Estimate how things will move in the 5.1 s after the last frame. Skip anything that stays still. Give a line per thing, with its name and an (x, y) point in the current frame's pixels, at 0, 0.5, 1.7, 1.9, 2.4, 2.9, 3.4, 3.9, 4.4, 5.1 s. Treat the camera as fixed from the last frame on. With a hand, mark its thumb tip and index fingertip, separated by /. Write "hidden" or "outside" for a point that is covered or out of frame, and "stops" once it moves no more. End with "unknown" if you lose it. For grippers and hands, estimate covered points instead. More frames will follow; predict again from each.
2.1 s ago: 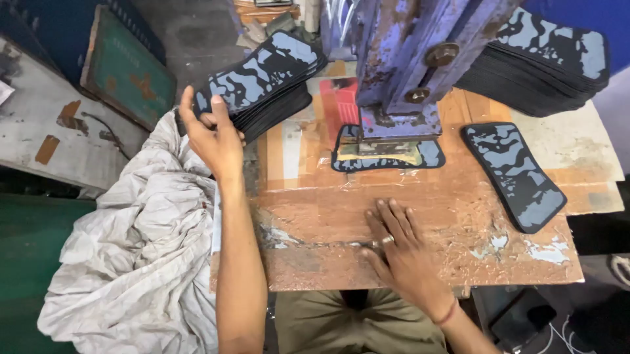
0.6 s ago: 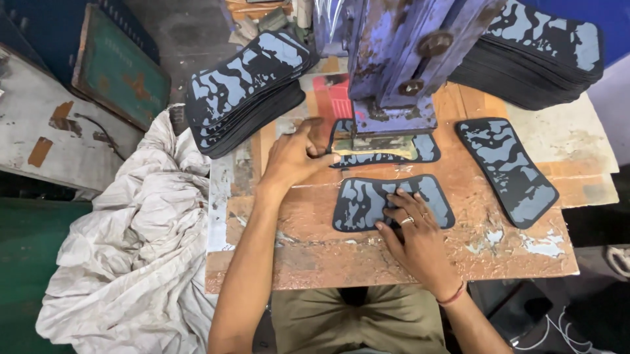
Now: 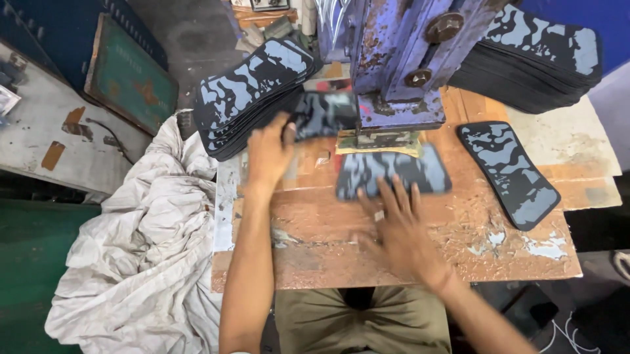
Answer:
black and grey camouflage pad: (330, 114) (277, 65) (253, 73) (253, 73) (253, 73) (253, 73) hidden hidden hidden hidden
black and grey camouflage pad: (392, 174) (384, 144) (386, 146) (386, 146) (389, 142) (299, 84) (253, 56) (261, 65) (253, 70) (253, 70)
black and grey camouflage pad: (508, 173) (508, 173) (507, 158) (410, 202) (400, 200) (390, 148) (385, 146) (385, 146) (385, 146) (392, 143)
black and grey camouflage pad: hidden hidden hidden (509, 168) (509, 168) (509, 168) (509, 168) (509, 168) (494, 158) (396, 200)
left hand: (293, 127)/(292, 120) (228, 95)/(230, 84) (251, 96)/(235, 80) (319, 132)/(308, 107) (344, 156)/(339, 137) (258, 100)/(264, 86) (203, 99)/(207, 90) (209, 98)/(212, 87) (260, 99)/(249, 82) (347, 160)/(346, 139)
right hand: (352, 238)/(360, 190) (344, 206)/(352, 164) (491, 182)/(494, 169) (396, 233)/(403, 214) (367, 245)/(372, 211) (346, 200)/(353, 157) (357, 241)/(363, 201) (409, 222)/(414, 197) (500, 172)/(504, 169) (361, 261)/(369, 222)

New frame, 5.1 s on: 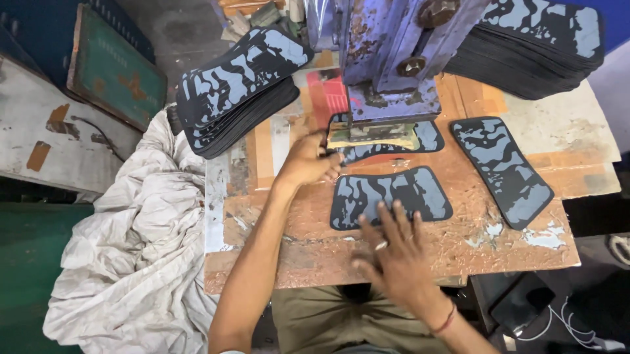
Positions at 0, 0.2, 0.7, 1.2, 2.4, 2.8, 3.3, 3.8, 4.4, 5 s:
black and grey camouflage pad: (385, 141) (322, 114) (255, 58) (245, 54) (242, 70) (242, 70) hidden hidden hidden hidden
black and grey camouflage pad: (390, 199) (387, 184) (380, 144) (377, 145) (377, 145) (378, 150) (262, 67) (238, 70) stops
black and grey camouflage pad: (501, 171) (501, 171) (501, 171) (501, 171) (394, 204) (391, 207) (382, 145) stops
black and grey camouflage pad: hidden hidden hidden hidden (494, 178) (494, 178) (494, 178) (494, 178) (494, 178) (393, 205)
left hand: (341, 159)/(340, 138) (303, 136)/(305, 128) (207, 98)/(209, 89) (201, 103)/(201, 96) (333, 159)/(318, 138) (335, 160)/(336, 141) (217, 97)/(222, 92) (208, 104)/(192, 90) (209, 99)/(195, 88) (266, 102)/(248, 89)
right hand: (357, 260)/(364, 222) (350, 256)/(357, 206) (334, 198)/(342, 157) (361, 248)/(363, 214) (383, 234)/(390, 215) (350, 273)/(359, 226) (335, 198)/(344, 156) (354, 239)/(357, 200) (420, 208)/(434, 190) (378, 234)/(384, 214)

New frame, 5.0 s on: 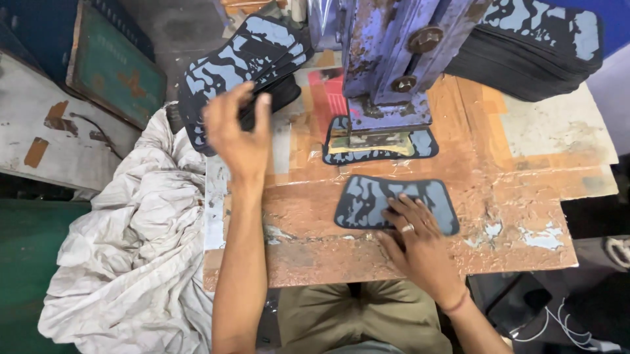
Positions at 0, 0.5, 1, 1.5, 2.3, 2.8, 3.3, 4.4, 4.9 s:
black and grey camouflage pad: (380, 144) (387, 138) (287, 83) (252, 59) (253, 65) (253, 65) (253, 65) hidden hidden
black and grey camouflage pad: (396, 205) (393, 200) (384, 144) (383, 145) (383, 145) (383, 145) (381, 142) (256, 57) (256, 57)
stack of camouflage pads: (535, 39) (535, 39) (535, 39) (535, 39) (532, 34) (574, 51) (566, 146) (557, 152) (557, 152)
black and grey camouflage pad: hidden hidden hidden hidden (533, 17) (576, 35) (563, 135) (408, 209) (407, 195)
left hand: (269, 99)/(251, 85) (342, 156)/(337, 137) (248, 96)/(250, 86) (198, 96)/(194, 81) (202, 109)/(162, 94) (327, 151)/(316, 117) (337, 156)/(337, 142) (205, 106)/(134, 81) (205, 141)/(157, 123)
right hand: (380, 234)/(386, 213) (354, 256)/(362, 218) (341, 198)/(348, 155) (357, 243)/(360, 203) (570, 36)/(574, 47) outside (567, 158)/outside (393, 237)/(403, 218) (357, 256)/(368, 212)

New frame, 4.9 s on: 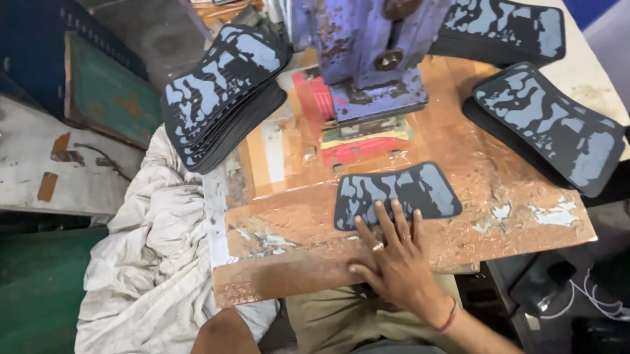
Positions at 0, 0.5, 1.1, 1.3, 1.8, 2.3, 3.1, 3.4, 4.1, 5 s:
black and grey camouflage pad: (397, 197) (378, 138) (374, 143) (374, 143) (374, 143) (374, 143) (301, 112) (245, 81) (231, 75) (221, 87)
black and grey camouflage pad: (549, 125) (549, 125) (549, 125) (549, 125) (504, 143) (401, 204) (384, 175) (372, 145) stops
black and grey camouflage pad: hidden hidden hidden hidden hidden (540, 138) (540, 138) (540, 138) (540, 138) (437, 204)
left hand: (179, 174)/(127, 164) (163, 190)/(137, 174) (173, 167)/(181, 128) (244, 101)/(243, 101) (238, 106)/(235, 109) (314, 155)/(298, 129) (273, 133)/(275, 118) (208, 113)/(203, 98) (189, 121)/(184, 108) (290, 136)/(279, 108)
right hand: (354, 264)/(360, 218) (334, 202)/(339, 158) (376, 256)/(377, 218) (376, 256)/(375, 220) (500, 170)/(496, 135) (378, 221)/(385, 199) (352, 249)/(354, 199) (328, 207)/(333, 163) (370, 260)/(369, 223) (425, 230)/(424, 211)

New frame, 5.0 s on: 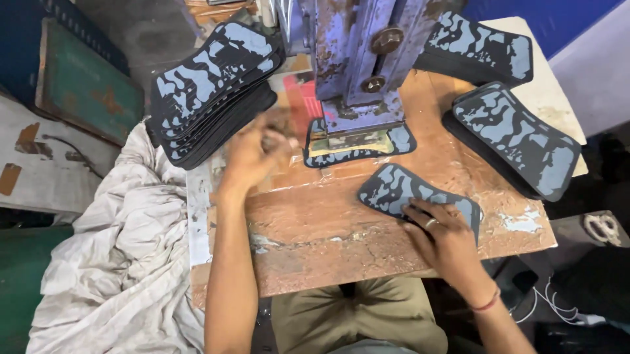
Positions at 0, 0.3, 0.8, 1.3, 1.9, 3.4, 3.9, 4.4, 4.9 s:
black and grey camouflage pad: (359, 145) (362, 139) (342, 149) (291, 159) (259, 174) (264, 227) stops
black and grey camouflage pad: (418, 202) (422, 205) (422, 205) (410, 203) (407, 208) (413, 211) stops
left hand: (280, 131)/(270, 103) (318, 164)/(300, 130) (304, 167)/(302, 138) (251, 177)/(258, 169) (225, 206)/(230, 196) (251, 299)/(245, 284) (265, 324)/(243, 293) (377, 169)/(373, 153) (379, 169)/(374, 157)
right hand: (407, 226)/(406, 209) (496, 195)/(492, 187) (471, 201)/(472, 200) (432, 203)/(439, 183) (397, 223)/(400, 218) (458, 236)/(473, 234) (492, 264)/(497, 259) (386, 168)/(384, 152) (386, 168)/(385, 161)

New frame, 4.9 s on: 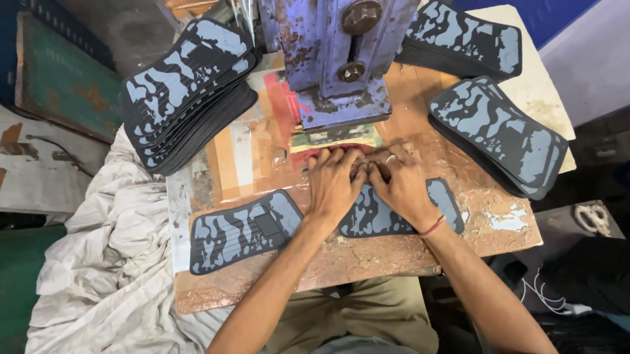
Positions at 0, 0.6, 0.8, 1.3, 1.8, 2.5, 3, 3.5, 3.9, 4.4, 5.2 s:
black and grey camouflage pad: (245, 232) (245, 232) (245, 232) (176, 110) (189, 76) (171, 82) (171, 82) (171, 82) (171, 82) (171, 82) hidden
black and grey camouflage pad: (400, 210) (400, 210) (393, 203) (384, 210) (375, 212) (334, 145) (336, 143) (336, 143) (336, 143) (335, 136) (192, 68)
black and grey camouflage pad: (501, 133) (501, 133) (501, 133) (501, 133) (501, 133) (501, 133) (501, 133) (463, 130) (360, 204) (349, 202) (332, 141)
left hand: (365, 168)/(360, 156) (362, 178)/(359, 161) (317, 201)/(309, 171) (160, 103)/(144, 97) (194, 124)/(158, 45) (182, 72)/(164, 57) (207, 103)/(193, 92) (214, 104)/(200, 93) (281, 152)/(266, 127) (296, 157)/(292, 147) (147, 106)/(141, 91)
right hand: (372, 167)/(371, 160) (377, 170)/(372, 159) (388, 186)/(383, 166) (376, 229)/(377, 208) (330, 275)/(339, 228) (301, 206)/(303, 164) (338, 251)/(338, 215) (457, 156)/(472, 124) (344, 226)/(354, 201) (328, 239)/(332, 207) (297, 202)/(301, 160)

